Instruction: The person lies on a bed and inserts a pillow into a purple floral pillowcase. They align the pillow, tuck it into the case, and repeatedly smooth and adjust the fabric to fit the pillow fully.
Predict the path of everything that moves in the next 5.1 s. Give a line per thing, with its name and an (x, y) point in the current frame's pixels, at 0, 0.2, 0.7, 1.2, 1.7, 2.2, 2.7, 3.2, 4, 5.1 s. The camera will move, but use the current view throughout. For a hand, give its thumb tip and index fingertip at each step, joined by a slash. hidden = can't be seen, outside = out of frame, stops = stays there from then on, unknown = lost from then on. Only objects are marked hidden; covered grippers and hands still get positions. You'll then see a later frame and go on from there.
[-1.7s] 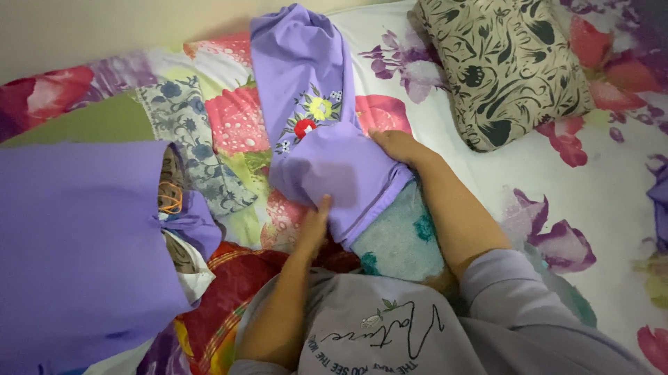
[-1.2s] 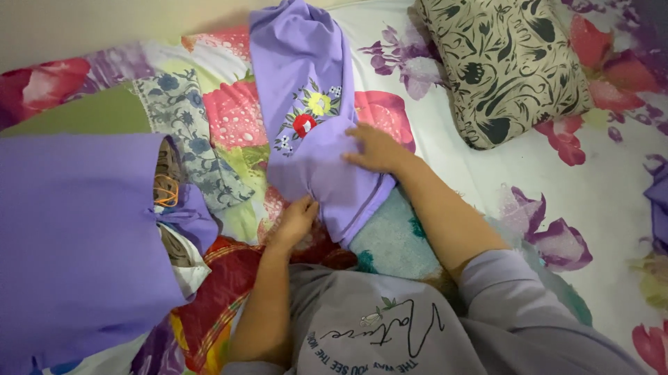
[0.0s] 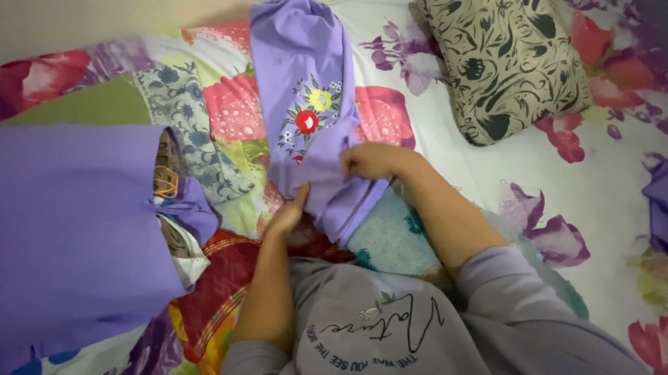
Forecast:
purple embroidered pillowcase: (313, 124) (314, 125) (315, 132) (308, 135) (315, 132) (316, 129) (323, 134) stops
left hand: (313, 181)/(305, 201) (313, 171)/(309, 187) (347, 195)/(337, 204) (366, 190)/(367, 175) (353, 174)/(344, 158) (360, 185)/(356, 187) (309, 175)/(303, 175) (298, 205)/(295, 206) (315, 187)/(309, 167) (332, 188)/(334, 173)
right hand: (353, 174)/(347, 175) (344, 173)/(339, 169) (351, 150)/(374, 154) (339, 157)/(340, 131) (367, 154)/(366, 150) (341, 152)/(342, 137) (359, 134)/(365, 129) (367, 139)/(368, 137) (360, 146)/(352, 147) (346, 165)/(344, 168)

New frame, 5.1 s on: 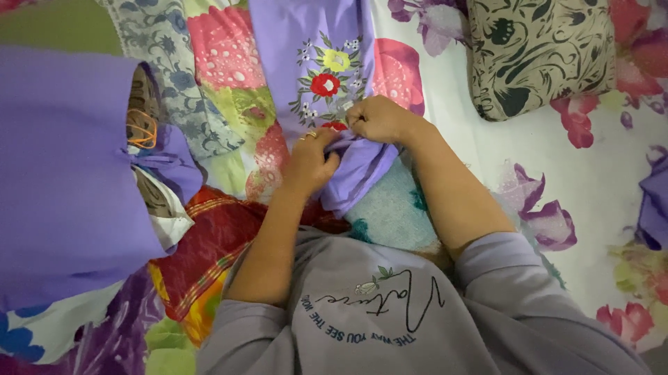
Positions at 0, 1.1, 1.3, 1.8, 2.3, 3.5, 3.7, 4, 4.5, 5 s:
purple embroidered pillowcase: (328, 92) (330, 104) (331, 105) (333, 105) (330, 110) (328, 104) (326, 102) (329, 103) (324, 96) (326, 98)
left hand: (336, 153)/(340, 136) (317, 144)/(309, 145) (315, 150)/(312, 153) (296, 148)/(292, 148) (297, 179)/(293, 172) (293, 145)/(287, 136) (326, 146)/(323, 128) (330, 148)/(334, 146) (351, 149)/(342, 153) (361, 167)/(344, 176)
right hand: (354, 129)/(351, 132) (367, 100)/(365, 92) (370, 98)/(368, 96) (392, 112)/(388, 114) (371, 104)/(370, 101) (378, 106)/(387, 112) (366, 99)/(367, 93) (367, 113)/(367, 107) (350, 109)/(352, 92) (377, 112)/(376, 109)

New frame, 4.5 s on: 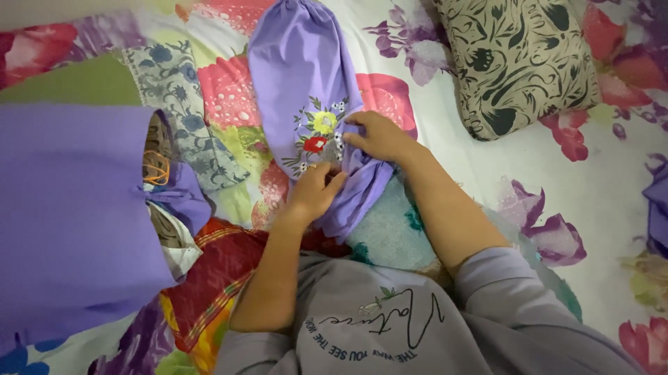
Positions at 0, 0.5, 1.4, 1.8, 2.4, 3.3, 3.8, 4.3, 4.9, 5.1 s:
purple embroidered pillowcase: (319, 129) (322, 130) (330, 130) (329, 133) (330, 129) (336, 131) (334, 131) (333, 133) (335, 133) (340, 131)
teal bolster pillow: (384, 216) (384, 216) (389, 208) (390, 208) (390, 203) (397, 206) stops
left hand: (346, 175)/(339, 179) (357, 191)/(342, 201) (304, 205)/(299, 205) (313, 238)/(304, 235) (334, 210)/(335, 209) (368, 247)/(359, 254) (378, 207)/(362, 196) (387, 207)/(377, 201) (363, 188)/(363, 183) (356, 185)/(355, 178)
right hand: (344, 139)/(345, 124) (371, 140)/(370, 137) (386, 117)/(388, 122) (383, 130)/(383, 136) (389, 129)/(389, 129) (399, 125)/(415, 141) (393, 123)/(405, 136) (385, 123)/(394, 124) (389, 133)/(394, 123) (412, 131)/(415, 126)

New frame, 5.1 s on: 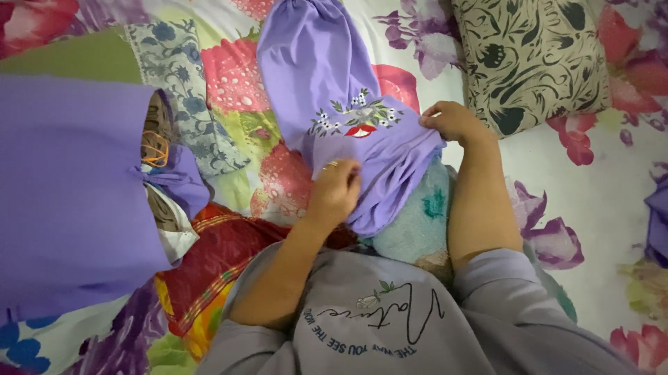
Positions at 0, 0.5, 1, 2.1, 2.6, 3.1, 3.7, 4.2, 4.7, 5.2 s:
purple embroidered pillowcase: (347, 120) (345, 122) (344, 122) (340, 124) (336, 126) (339, 126) (337, 123) (337, 125) (336, 124) (325, 131)
left hand: (360, 175)/(359, 168) (344, 174)/(337, 176) (329, 168)/(320, 180) (325, 183)/(316, 187) (326, 179)/(317, 185) (331, 183)/(323, 185) (335, 165)/(309, 149) (335, 166)/(320, 149) (335, 174)/(328, 143) (327, 160)/(325, 159)
right hand: (420, 123)/(423, 119) (383, 128)/(388, 116) (379, 127)/(384, 113) (397, 119)/(398, 121) (391, 125)/(384, 124) (426, 136)/(418, 135) (397, 126)/(395, 127) (412, 115)/(418, 111) (407, 111)/(412, 115) (392, 126)/(396, 129)

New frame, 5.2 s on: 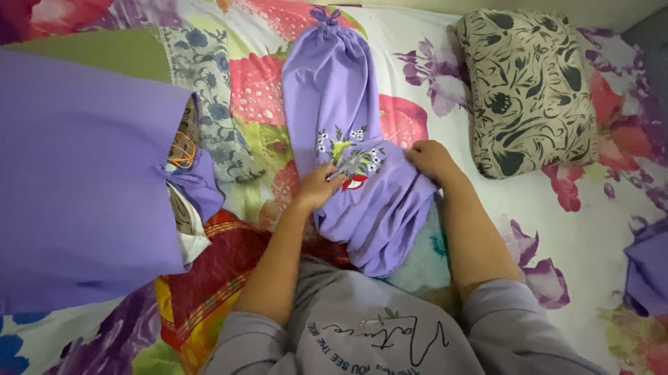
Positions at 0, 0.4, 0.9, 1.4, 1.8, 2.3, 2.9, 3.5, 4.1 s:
purple embroidered pillowcase: (344, 151) (348, 150) (348, 149) (355, 150) (349, 149) (362, 138) (360, 137) (356, 143) (351, 141)
teal bolster pillow: (410, 234) (410, 234) (410, 234) (410, 234) (410, 234) (422, 225) (421, 228) (417, 231) (408, 228)
left hand: (345, 178)/(341, 178) (329, 175)/(322, 177) (340, 189)/(335, 191) (357, 194)/(351, 199) (323, 197)/(323, 197) (343, 177)/(342, 166) (350, 204)/(349, 205) (352, 241)/(351, 242) (365, 206)/(348, 219)
right hand: (408, 154)/(410, 157) (418, 141)/(421, 138) (381, 158)/(386, 149) (418, 164)/(419, 164) (374, 159)/(373, 147) (354, 170)/(361, 155) (366, 161)/(375, 157) (356, 170)/(362, 166) (383, 156)/(390, 147)

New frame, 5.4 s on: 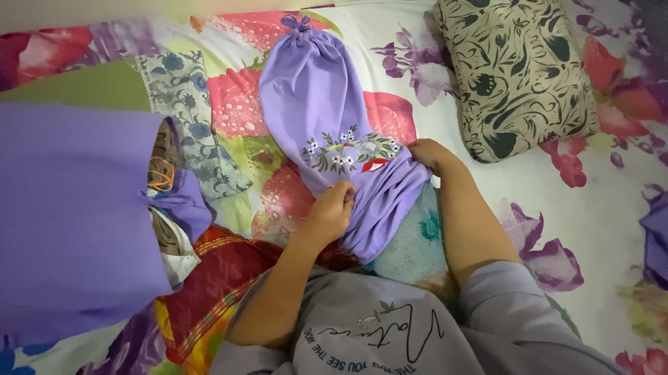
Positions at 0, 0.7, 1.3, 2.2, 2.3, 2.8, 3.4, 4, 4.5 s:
left hand: (351, 204)/(353, 192) (343, 195)/(331, 201) (345, 200)/(339, 201) (366, 210)/(367, 208) (375, 215)/(373, 217) (317, 190)/(313, 191) (323, 214)/(319, 214) (329, 226)/(328, 227) (308, 192)/(306, 186)
right hand: (409, 158)/(407, 158) (393, 145)/(393, 144) (404, 149)/(409, 151) (396, 148)/(399, 143) (380, 145)/(383, 133) (400, 141)/(397, 139) (409, 161)/(408, 165) (420, 168)/(412, 169) (397, 145)/(391, 140)

